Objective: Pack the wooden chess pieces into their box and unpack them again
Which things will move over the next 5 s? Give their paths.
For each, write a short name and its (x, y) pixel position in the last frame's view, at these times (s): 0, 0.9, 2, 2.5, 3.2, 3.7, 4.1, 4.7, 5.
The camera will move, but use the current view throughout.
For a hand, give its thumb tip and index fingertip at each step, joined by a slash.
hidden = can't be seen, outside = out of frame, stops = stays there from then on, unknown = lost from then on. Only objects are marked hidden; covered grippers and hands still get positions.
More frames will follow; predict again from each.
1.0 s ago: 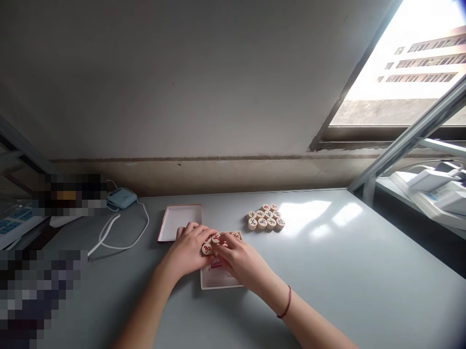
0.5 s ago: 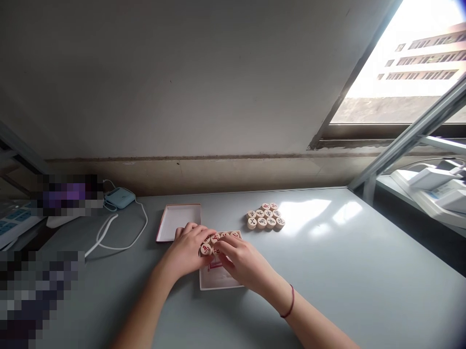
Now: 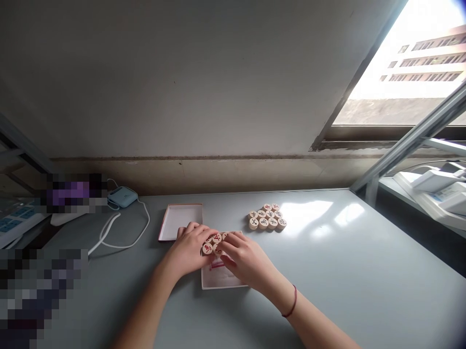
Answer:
round wooden chess piece, red character: (267, 207) (264, 206) (241, 229) (239, 240) (229, 250) stops
round wooden chess piece, red character: (275, 207) (275, 207) (275, 207) (275, 207) (275, 207) (273, 201) (272, 196) (256, 224) (255, 229)
left hand: (215, 252)/(220, 237) (223, 256)/(227, 233) (220, 243)/(222, 243) (228, 251)/(229, 246) (225, 256)/(224, 229) (226, 254)/(224, 231) (231, 240)/(230, 220) (239, 249)/(242, 248) (240, 256)/(240, 259)
right hand: (224, 252)/(220, 256) (264, 209)/(262, 205) (239, 226)/(239, 224) (237, 246)/(235, 244) (237, 252)/(234, 256) (270, 201)/(274, 201) (263, 198)/(267, 202) (252, 222)/(255, 224) (251, 229)/(249, 228)

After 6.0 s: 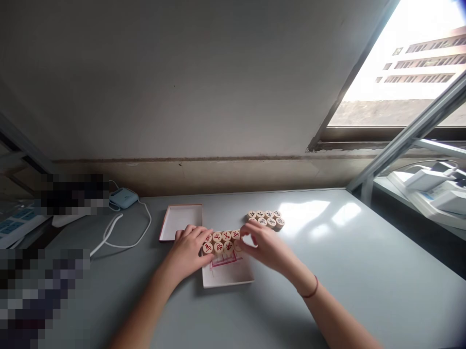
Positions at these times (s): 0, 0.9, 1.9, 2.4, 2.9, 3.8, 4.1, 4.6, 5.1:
round wooden chess piece, black character: (251, 214) (226, 237) (224, 253) (209, 264) (209, 260) stops
round wooden chess piece, black character: (260, 214) (260, 214) (260, 214) (260, 214) (251, 222) (227, 241) (227, 236) (234, 241) (220, 262)
left hand: (212, 253)/(215, 233) (220, 246)/(225, 235) (204, 266)/(211, 271) (197, 243)/(206, 247) (199, 241)/(208, 246) (229, 252)/(229, 227) (221, 245)/(220, 240) (221, 269)/(221, 272) (214, 266)/(221, 242)
right hand: (241, 238)/(243, 239) (219, 241)/(218, 237) (223, 261)/(218, 258) (217, 266)/(215, 268) (247, 217)/(246, 215) (223, 234)/(222, 231) (227, 232)/(227, 234) (234, 245)/(231, 240) (226, 266)/(220, 268)

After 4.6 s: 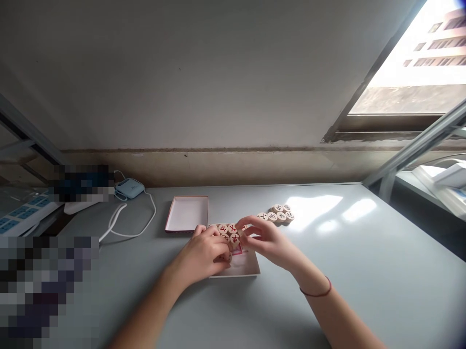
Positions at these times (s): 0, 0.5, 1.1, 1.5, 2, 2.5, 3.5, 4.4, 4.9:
round wooden chess piece, black character: (240, 234) (225, 254) (225, 250) stops
round wooden chess piece, black character: (277, 208) (277, 208) (276, 206) (276, 205) (234, 234) (251, 224) (238, 252) hidden hidden
round wooden chess piece, black character: (285, 208) (285, 208) (285, 208) (285, 208) (285, 208) (285, 208) (285, 208) (284, 206) (245, 230)
left hand: (226, 261)/(226, 264) (219, 258)/(226, 234) (224, 261)/(232, 234) (227, 254)/(232, 233) (233, 243)/(240, 228) (236, 255)/(240, 259) (230, 258)/(239, 231) (238, 245)/(238, 226) (243, 236)/(250, 224)
right hand: (240, 238)/(237, 233) (231, 258)/(225, 260) (263, 204)/(263, 202) (274, 209)/(273, 208) (231, 236)/(229, 235) (250, 221)/(248, 222) (244, 253)/(239, 258) (282, 206)/(284, 210) (245, 230)/(243, 227)

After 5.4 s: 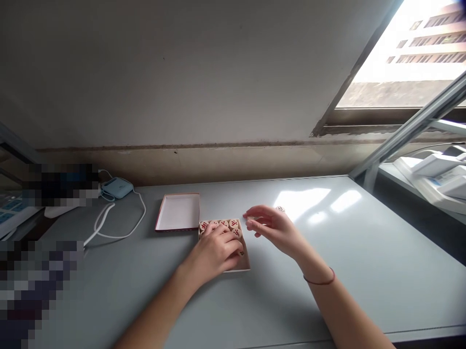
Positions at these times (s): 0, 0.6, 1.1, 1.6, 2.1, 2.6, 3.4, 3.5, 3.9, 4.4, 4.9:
round wooden chess piece, black character: (248, 220) (238, 246) stops
round wooden chess piece, black character: (252, 212) (252, 212) (252, 212) (235, 228) (237, 231) (230, 241) (205, 264) stops
round wooden chess piece, black character: (262, 212) (262, 212) (262, 212) (262, 212) (262, 212) (262, 212) (262, 212) (262, 212) (259, 213) (228, 236) (234, 228)
left hand: (239, 253)/(240, 254) (229, 254)/(234, 226) (229, 256)/(234, 227) (233, 235)/(238, 221) (198, 264)/(202, 267) (203, 270)/(210, 267) (198, 257)/(206, 253) (199, 255)/(206, 249) (218, 233)/(222, 231) (227, 246)/(229, 233) (212, 259)/(218, 258)
right hand: (247, 221)/(247, 218) (237, 249)/(238, 252) (250, 220)/(244, 208) (235, 229)/(232, 222) (234, 233)/(230, 227) (226, 247)/(223, 240) (223, 244)/(222, 239) (234, 227)/(232, 219) (262, 217)/(254, 214) (225, 241)/(221, 234) (233, 229)/(230, 225)

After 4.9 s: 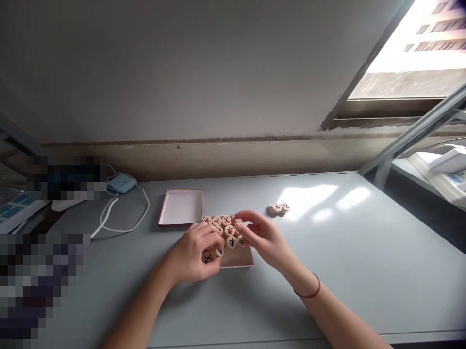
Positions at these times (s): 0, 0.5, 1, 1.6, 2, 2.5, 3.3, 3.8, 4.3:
round wooden chess piece, black character: (237, 224) (235, 231) (225, 259) stops
round wooden chess piece, black character: (275, 208) (275, 208) (275, 208) (275, 208) (273, 210) (242, 219) (243, 219) (247, 219) (235, 258)
left hand: (215, 254)/(221, 254) (221, 265)/(226, 264) (206, 234)/(216, 238) (211, 235)/(221, 239) (216, 236)/(226, 239) (236, 236)/(238, 218) (222, 249)/(228, 250) (231, 262)/(234, 264) (216, 237)/(228, 238)
right hand: (236, 225)/(234, 221) (233, 236)/(230, 232) (226, 263)/(224, 260) (230, 259)/(230, 261) (273, 212)/(266, 202) (243, 222)/(238, 217) (243, 221)/(239, 218) (246, 223)/(241, 221) (236, 267)/(238, 262)

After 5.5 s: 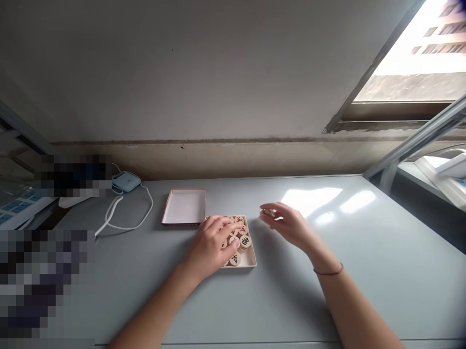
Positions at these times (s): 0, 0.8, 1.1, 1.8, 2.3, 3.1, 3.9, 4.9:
white chess box tray: (232, 244) (232, 244) (232, 244) (229, 242) (228, 242) (225, 227) (227, 239) (224, 235)
printed chess box lid: (184, 207) (184, 207) (184, 207) (184, 207) (184, 207) (181, 206) (230, 204) (224, 214)
round wooden chess piece, black character: (267, 212) (258, 215) (259, 216) (256, 247) (246, 256) (244, 238) (244, 238) hidden
left hand: (237, 240)/(243, 229) (241, 253)/(242, 253) (246, 261)/(245, 261) (246, 271)/(245, 254) (238, 271)/(249, 234) (199, 215)/(200, 221) (204, 210)/(206, 202) (205, 221)/(204, 225)
right hand: (262, 215)/(259, 212) (252, 215)/(251, 212) (254, 216)/(251, 213) (252, 254)/(257, 248) (250, 266)/(252, 262) (244, 235)/(242, 228) (246, 217)/(252, 195) (239, 228)/(238, 208)

